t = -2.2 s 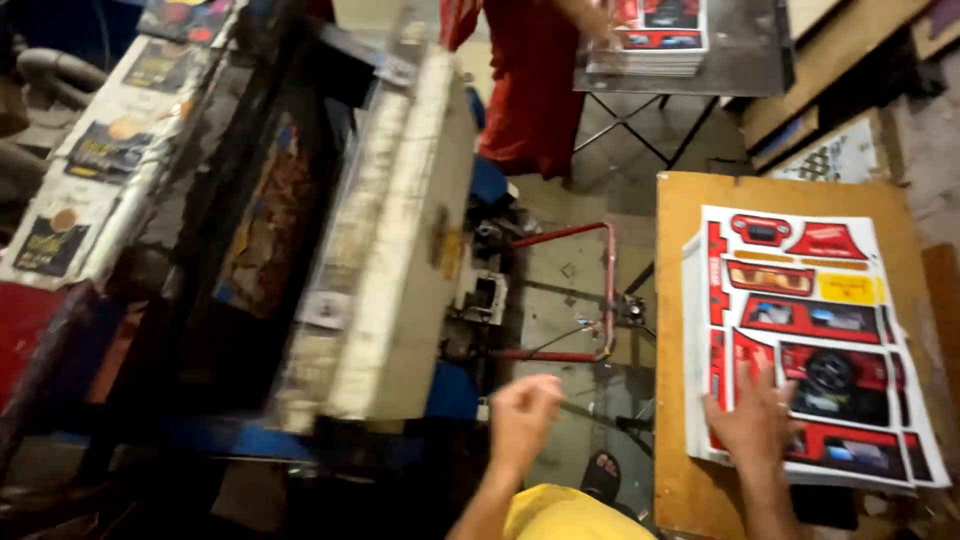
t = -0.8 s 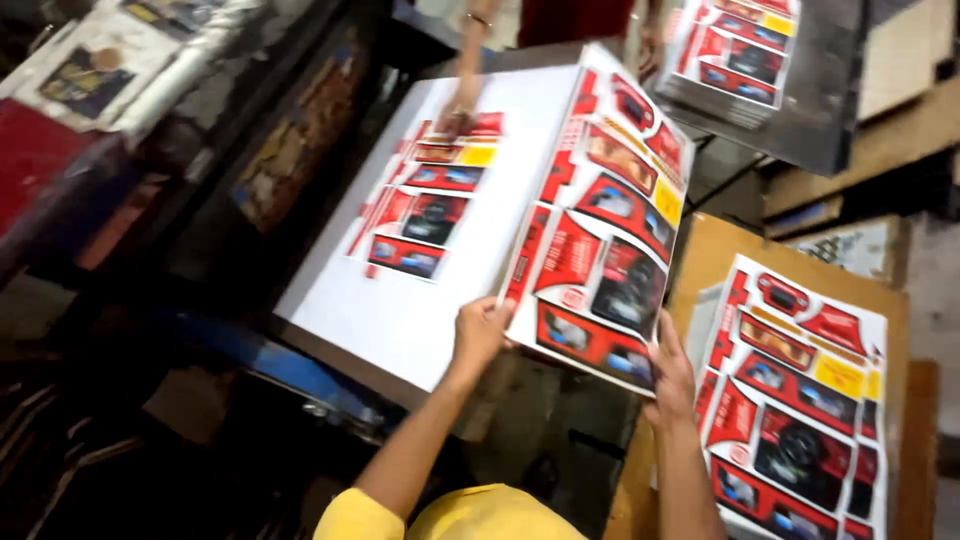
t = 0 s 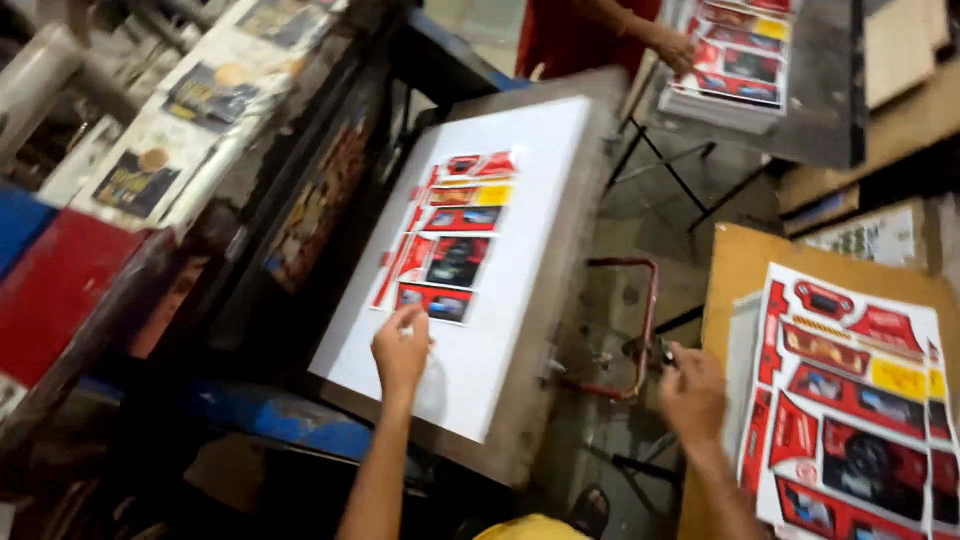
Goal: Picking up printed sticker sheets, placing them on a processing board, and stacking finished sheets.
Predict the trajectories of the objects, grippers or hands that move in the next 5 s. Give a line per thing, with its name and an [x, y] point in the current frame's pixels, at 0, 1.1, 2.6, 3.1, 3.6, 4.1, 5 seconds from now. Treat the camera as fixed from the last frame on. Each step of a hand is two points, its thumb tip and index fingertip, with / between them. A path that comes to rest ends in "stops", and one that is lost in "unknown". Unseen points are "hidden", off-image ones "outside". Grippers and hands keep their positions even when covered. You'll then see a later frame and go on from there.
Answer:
red car sticker sheet: [852, 413] [860, 429] [715, 66] stops
red car sticker sheet: hidden hidden [870, 429] [870, 429] [844, 424] [646, 298] [770, 84]
left hand: [426, 316]/[422, 313] [724, 463]/[725, 470] [467, 391]/[479, 399] [721, 515]/[722, 513] [779, 488]/[790, 484] [584, 363]/[587, 365] [408, 343]/[412, 344]
right hand: [669, 369]/[673, 344] [778, 483]/[807, 449] [720, 400]/[737, 374] [742, 478]/[767, 448] [854, 525]/[895, 511] [720, 390]/[711, 362] [685, 391]/[693, 366]

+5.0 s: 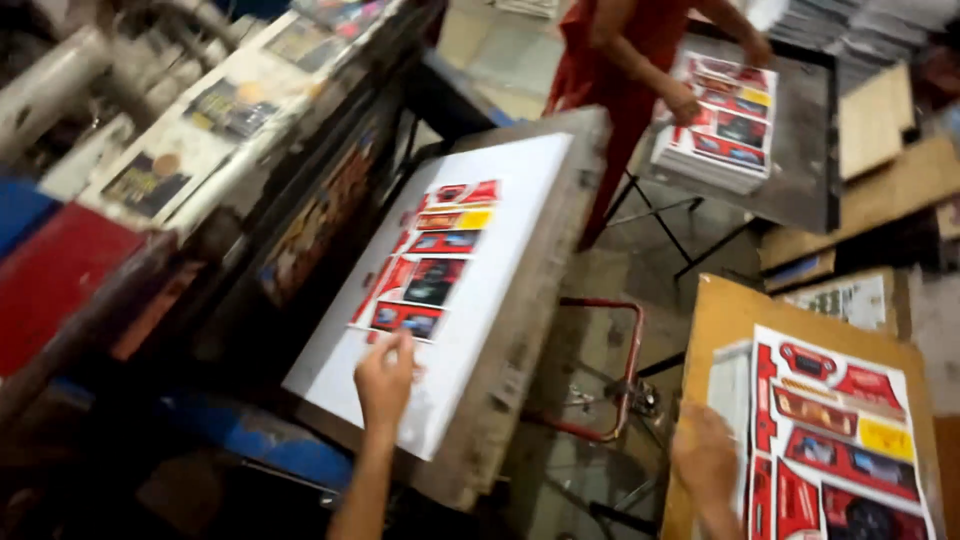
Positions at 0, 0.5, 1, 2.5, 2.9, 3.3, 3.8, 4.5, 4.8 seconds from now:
red car sticker sheet: [837, 457] [837, 457] [815, 481] [760, 123] stops
red car sticker sheet: hidden hidden hidden [852, 504] [852, 504] [834, 506] [811, 465] [516, 268] [480, 255]
left hand: [409, 341]/[413, 343] outside outside [479, 358]/[482, 359] outside outside outside/[796, 529] [432, 292]/[426, 299] [402, 296]/[396, 306]
right hand: [679, 427]/[689, 403] [724, 533]/[753, 501] outside [722, 451]/[737, 434] outside/[769, 516] outside/[774, 522] outside [541, 336]/[547, 321] [577, 377]/[575, 360]

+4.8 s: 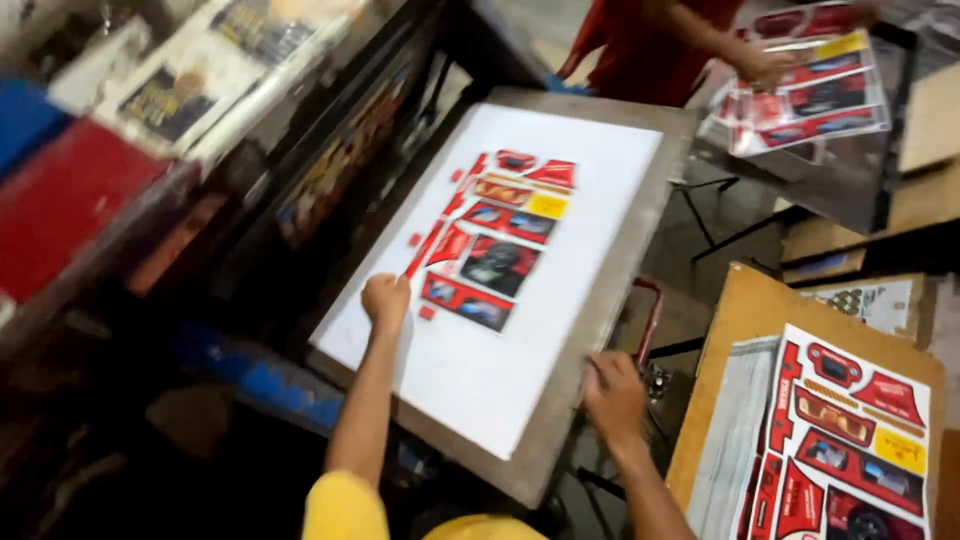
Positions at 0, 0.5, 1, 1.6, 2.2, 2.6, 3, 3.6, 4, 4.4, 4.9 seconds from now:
red car sticker sheet: [492, 240] hidden hidden [780, 105] [780, 105] [780, 105] [780, 105] [780, 105] [780, 105] [780, 105] hidden
red car sticker sheet: [847, 457] [847, 457] [821, 484] [705, 379] [540, 272] [804, 93] stops
red car sticker sheet: hidden hidden hidden [862, 482] [862, 482] [862, 482] [862, 482] [832, 485] [767, 415] [584, 245] [521, 261]
left hand: [409, 280]/[402, 290] [686, 539]/[683, 538] outside [681, 448]/[685, 447] [449, 293]/[441, 297] [417, 335]/[425, 345] outside outside [738, 477]/[746, 473] [504, 309]/[501, 318] [448, 305]/[436, 308]
right hand: [594, 372]/[593, 354] outside/[786, 513] outside [774, 487]/[756, 459] [563, 343]/[567, 328] [683, 432]/[693, 409] outside/[786, 522] outside [800, 506]/[785, 487] [625, 343]/[639, 319] [608, 369]/[617, 341]

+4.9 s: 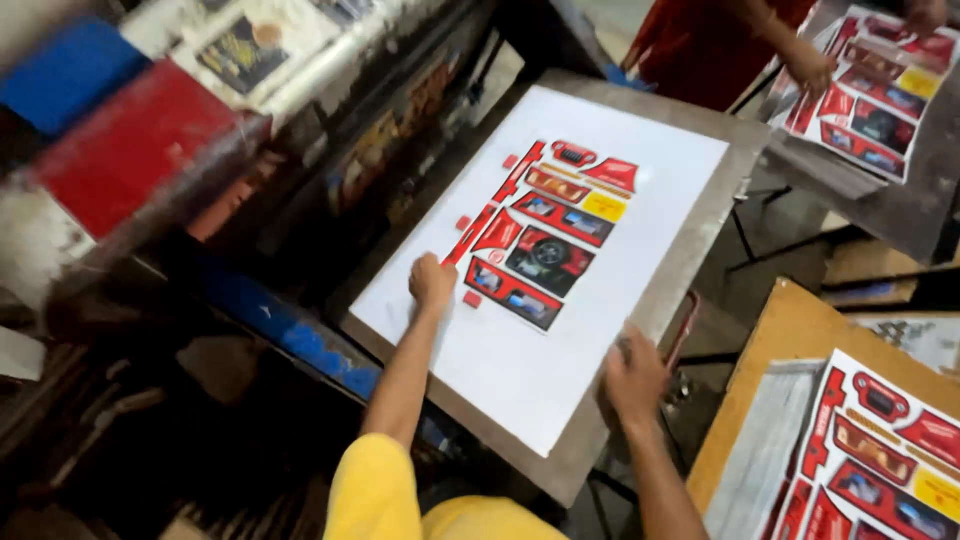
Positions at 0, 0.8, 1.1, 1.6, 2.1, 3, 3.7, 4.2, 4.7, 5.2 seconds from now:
red car sticker sheet: [543, 233] hidden hidden hidden [807, 139] [807, 139] [807, 139] [807, 139] hidden hidden
red car sticker sheet: [870, 472] [870, 472] [842, 512] [807, 420] [589, 233] hidden hidden [831, 128] stops
red car sticker sheet: hidden hidden hidden [869, 493] [869, 493] [869, 493] [823, 507] [738, 302] [580, 227] [863, 140]
left hand: [463, 264]/[451, 265] outside outside [780, 482]/[783, 472] [503, 247]/[499, 252] [719, 532]/[708, 535] outside [673, 394]/[671, 406] [498, 239]/[492, 247] [584, 384]/[584, 387]
right hand: [618, 352]/[632, 326] [742, 537]/[777, 513] outside/[809, 524] [804, 539]/[788, 528] [604, 308]/[636, 284] [738, 508]/[775, 481] outside [767, 457]/[771, 426] [603, 304]/[617, 286] [746, 441]/[775, 423]

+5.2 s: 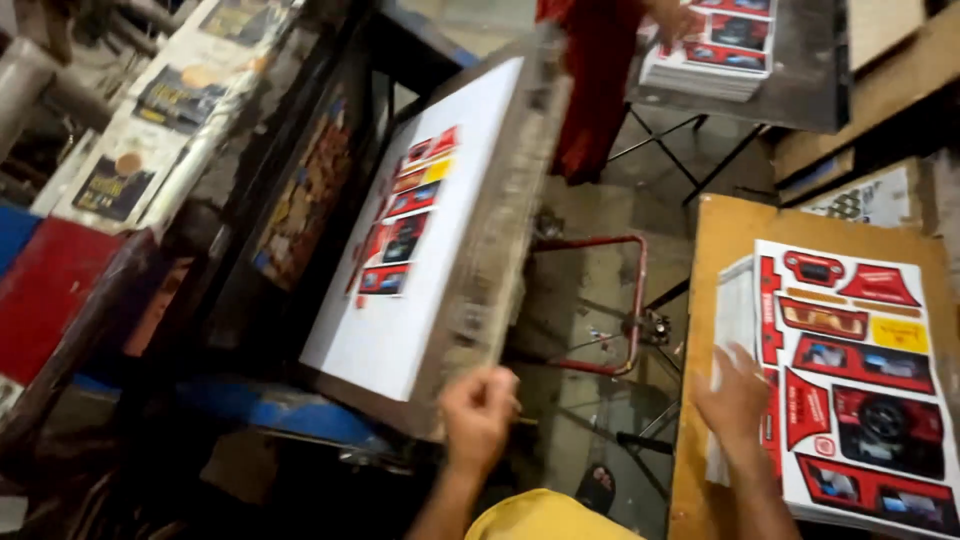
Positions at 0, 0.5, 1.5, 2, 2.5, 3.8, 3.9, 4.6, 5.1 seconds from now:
red car sticker sheet: [852, 382] [852, 382] [658, 239] [509, 232] [725, 57] stops
red car sticker sheet: hidden hidden [856, 392] [856, 392] [856, 392] [810, 306] [773, 326] [520, 242] hidden
left hand: [506, 379]/[509, 382] [727, 532]/[728, 533] [593, 352]/[601, 358] [432, 272]/[432, 281] [491, 369]/[489, 391] [776, 416]/[776, 393] [691, 386]/[690, 373] [440, 285]/[431, 294] [528, 399]/[541, 410]
right hand: [699, 377]/[718, 350] [747, 469]/[768, 436] [728, 371]/[719, 347] [545, 297]/[550, 276] [723, 403]/[741, 374] unknown

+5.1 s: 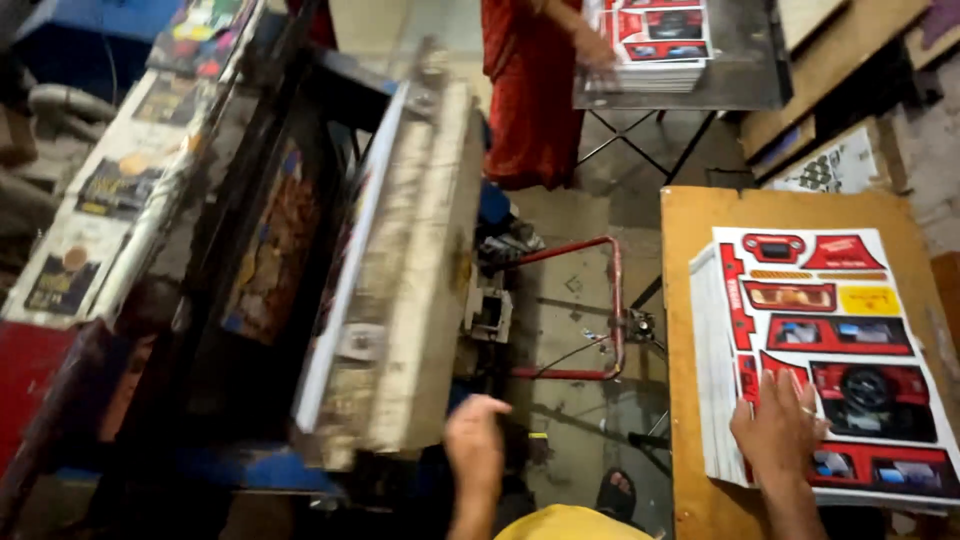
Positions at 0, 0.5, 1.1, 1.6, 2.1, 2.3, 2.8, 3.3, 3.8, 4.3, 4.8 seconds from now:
red car sticker sheet: [833, 360] [833, 360] [745, 348] [480, 235] [420, 249] [352, 264] stops
red car sticker sheet: hidden hidden [811, 333] [811, 333] [811, 333] [811, 333] [811, 333] [824, 373] [622, 292] [432, 253] [348, 265]
left hand: [485, 404]/[500, 413] [722, 466]/[727, 468] [702, 403]/[706, 385] [431, 305]/[435, 316] [362, 314]/[357, 321] [364, 346]/[382, 357] [706, 481]/[695, 492] [777, 455]/[791, 463] [581, 370]/[589, 373] [387, 304]/[388, 311] [395, 360]/[398, 360]
right hand: [731, 395]/[751, 364] [720, 433]/[733, 399] [783, 445]/[782, 419] [553, 298]/[552, 278] [531, 311]/[522, 298] [662, 343]/[662, 321] [743, 443]/[757, 406] [854, 482]/[889, 459] [708, 371]/[693, 351] [495, 309]/[502, 289] [676, 354]/[679, 329]

